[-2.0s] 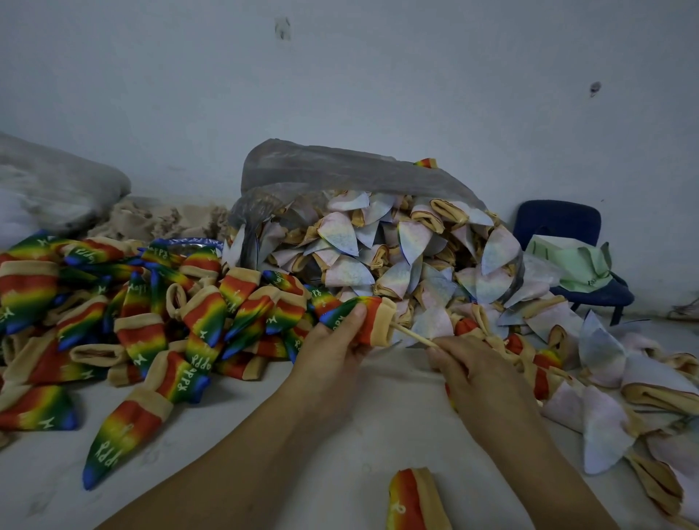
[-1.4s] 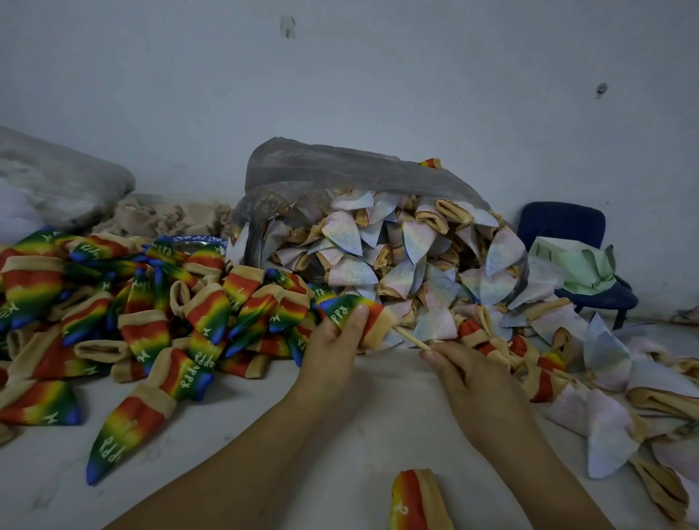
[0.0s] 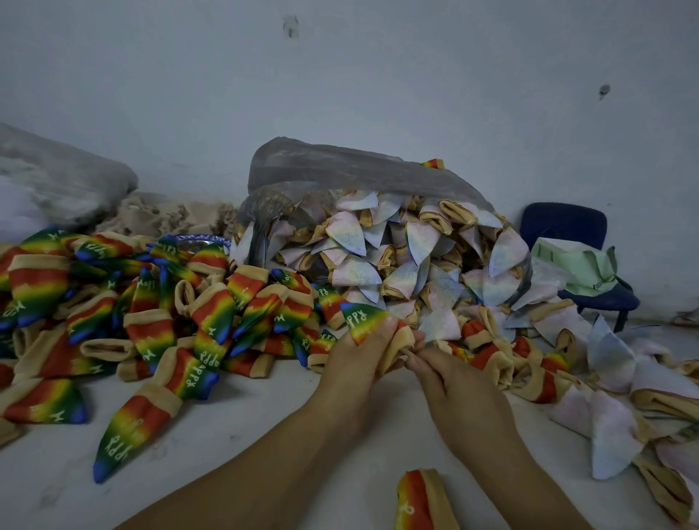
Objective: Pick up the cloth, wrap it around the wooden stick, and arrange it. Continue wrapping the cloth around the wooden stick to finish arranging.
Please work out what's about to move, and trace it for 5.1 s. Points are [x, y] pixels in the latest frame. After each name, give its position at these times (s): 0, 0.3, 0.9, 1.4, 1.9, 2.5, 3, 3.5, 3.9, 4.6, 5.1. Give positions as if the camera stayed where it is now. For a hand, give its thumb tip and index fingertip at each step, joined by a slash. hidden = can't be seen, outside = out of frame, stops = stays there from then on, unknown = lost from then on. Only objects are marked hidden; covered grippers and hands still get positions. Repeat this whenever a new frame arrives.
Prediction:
thin wooden stick: [407, 353] [413, 354] [396, 348] [406, 344] [467, 293] [466, 303] [447, 301] [393, 331] [393, 361] [375, 359] [392, 362]
rainbow cloth cone with tan cuff: [376, 331] [374, 330] [348, 317] [352, 305] [244, 290] stops
rainbow cloth cone with tan cuff: [466, 394] [466, 394] [466, 394] [466, 394] [466, 394] [457, 373] [415, 352] [324, 321] [338, 330] [338, 321] [347, 340]
left hand: [392, 322]/[409, 331] [391, 320]/[402, 345] [337, 297]/[379, 334] [369, 309]/[382, 347] [407, 360]/[414, 339] [436, 382]/[436, 336] [412, 330]/[418, 319] [307, 303]/[336, 302] [339, 296]/[352, 312] [347, 298]/[338, 320] [364, 307]/[355, 338]
right hand: [409, 358]/[409, 376] [414, 362]/[411, 374] [414, 361]/[410, 382] [420, 358]/[413, 376] [484, 337]/[467, 345] [460, 342]/[455, 360] [437, 342]/[428, 365] [444, 347]/[443, 385] [416, 367]/[443, 395] [388, 367]/[387, 400] [414, 371]/[427, 395]

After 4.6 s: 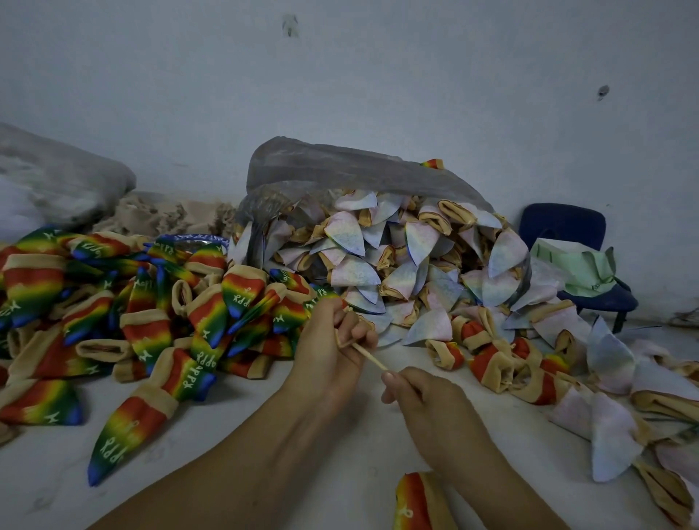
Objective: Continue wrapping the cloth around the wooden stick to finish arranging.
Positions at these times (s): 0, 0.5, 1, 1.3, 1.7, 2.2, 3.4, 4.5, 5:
thin wooden stick: [374, 361] [391, 363] [379, 366] [400, 360] [410, 355] [403, 355] [416, 356] [422, 358] [411, 353]
rainbow cloth cone with tan cuff: [336, 322] [346, 341] [339, 325] [360, 339] [360, 333] [354, 329] [370, 325] [362, 337] [363, 330]
left hand: [346, 299]/[337, 321] [362, 308]/[354, 339] [368, 303]/[364, 342] [370, 319]/[388, 326] [368, 320]/[385, 326] [358, 313]/[378, 311] [378, 330]/[396, 324] [387, 346]/[397, 337] [374, 341]/[391, 338]
right hand: [386, 368]/[386, 401] [413, 373]/[426, 397] [381, 367]/[382, 409] [408, 366]/[411, 399] [423, 364]/[424, 389] [421, 367]/[429, 395] [426, 363]/[423, 370] [433, 366]/[431, 369] [423, 359]/[425, 379]

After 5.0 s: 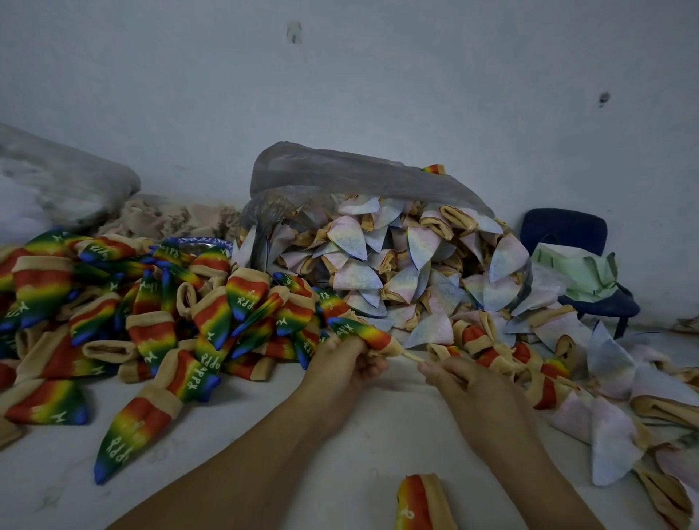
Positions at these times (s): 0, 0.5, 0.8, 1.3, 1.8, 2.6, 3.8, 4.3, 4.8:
thin wooden stick: [412, 356] [407, 355] [409, 351] [459, 308] [399, 351] [420, 304] [416, 307] [374, 360] [388, 359]
rainbow cloth cone with tan cuff: [365, 333] [357, 333] [361, 318] [216, 270] [190, 281] stops
rainbow cloth cone with tan cuff: [444, 352] [444, 352] [444, 352] [444, 352] [434, 357] [388, 346] [377, 347] [329, 331] [339, 331]
left hand: [376, 345]/[393, 341] [362, 350]/[379, 359] [371, 328]/[381, 341] [341, 305]/[379, 321] [388, 345]/[407, 359] [389, 343]/[403, 336] [380, 328]/[392, 332] [329, 302]/[341, 308] [348, 310]/[357, 310]
right hand: [424, 363]/[426, 383] [428, 363]/[428, 388] [424, 361]/[423, 387] [479, 351]/[463, 356] [429, 369]/[419, 348] [418, 348]/[399, 351] [412, 350]/[417, 356] [415, 374]/[407, 369] [415, 369]/[408, 364]

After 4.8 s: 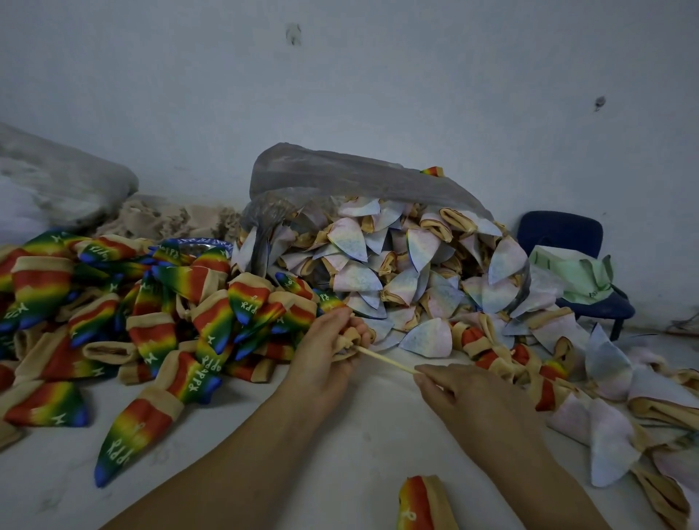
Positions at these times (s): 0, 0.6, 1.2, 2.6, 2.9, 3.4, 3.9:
thin wooden stick: [389, 362] [381, 356] [391, 353] [391, 361] [400, 376] [383, 356] [379, 351]
rainbow cloth cone with tan cuff: [341, 333] [338, 323] [348, 328] [333, 322] [336, 327] [342, 320] [344, 319]
left hand: [349, 312]/[358, 312] [349, 306]/[331, 332] [363, 308]/[363, 327] [361, 311]/[355, 342] [376, 322]/[359, 366] [371, 309]/[392, 335] [325, 282]/[366, 311]
right hand: [416, 372]/[409, 367] [403, 372]/[414, 396] [416, 362]/[411, 375] [419, 371]/[435, 394] [408, 382]/[422, 405] [394, 364]/[387, 393] [397, 364]/[389, 395]

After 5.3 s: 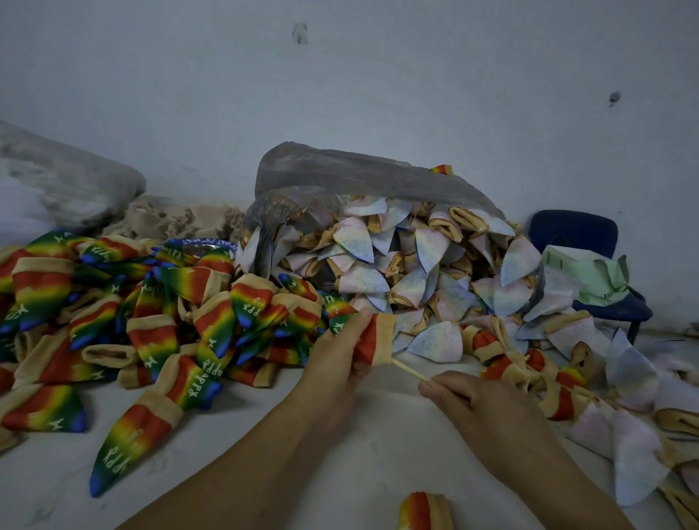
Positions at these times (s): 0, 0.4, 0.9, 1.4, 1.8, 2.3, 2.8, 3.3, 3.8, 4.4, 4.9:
thin wooden stick: [410, 370] [397, 364] [404, 359] [450, 348] [436, 359] [409, 361] [430, 349] [410, 374] [420, 361] [429, 359] [446, 360]
rainbow cloth cone with tan cuff: [366, 335] [366, 320] [361, 328] [392, 338] [377, 344] [367, 336] [374, 331] [356, 338] [383, 322] [389, 333] [401, 347]
left hand: [372, 310]/[380, 317] [371, 297]/[395, 325] [348, 305]/[372, 320] [401, 320]/[381, 368] [406, 319]/[388, 336] [383, 318]/[382, 363] [375, 317]/[392, 332] [369, 331]/[374, 328] [375, 317]/[378, 322] [378, 316]/[392, 321] [392, 337]/[405, 337]
right hand: [436, 386]/[432, 402] [403, 375]/[394, 410] [427, 372]/[417, 391] [477, 360]/[464, 370] [464, 365]/[451, 370] [418, 367]/[403, 374] [453, 362]/[440, 358] [415, 385]/[411, 397] [431, 373]/[418, 389] [433, 368]/[428, 385] [453, 365]/[446, 371]

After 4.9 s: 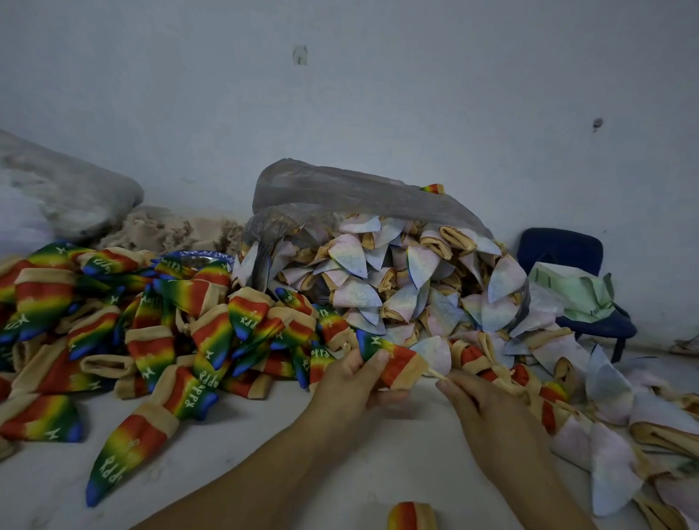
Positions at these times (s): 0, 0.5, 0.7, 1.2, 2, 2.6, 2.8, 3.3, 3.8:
thin wooden stick: [435, 374] [463, 335] [445, 331] [478, 358] [481, 357] [469, 344] [471, 347] [475, 352] [422, 348]
rainbow cloth cone with tan cuff: [392, 361] [362, 334] [409, 371] [428, 358] [438, 357] [429, 357] [426, 354] [430, 372] [404, 387]
left hand: [384, 351]/[396, 352] [363, 335]/[367, 326] [406, 366]/[417, 364] [408, 352]/[409, 353] [401, 342]/[403, 326] [432, 374]/[441, 368] [416, 362]/[408, 364] [413, 369]/[415, 383] [408, 355]/[408, 365]
right hand: [441, 379]/[434, 385] [465, 365]/[467, 395] [426, 362]/[416, 371] [439, 364]/[436, 379] [439, 367]/[440, 379] [429, 362]/[427, 374] [427, 362]/[428, 373] [447, 360]/[437, 382] [407, 378]/[412, 399]

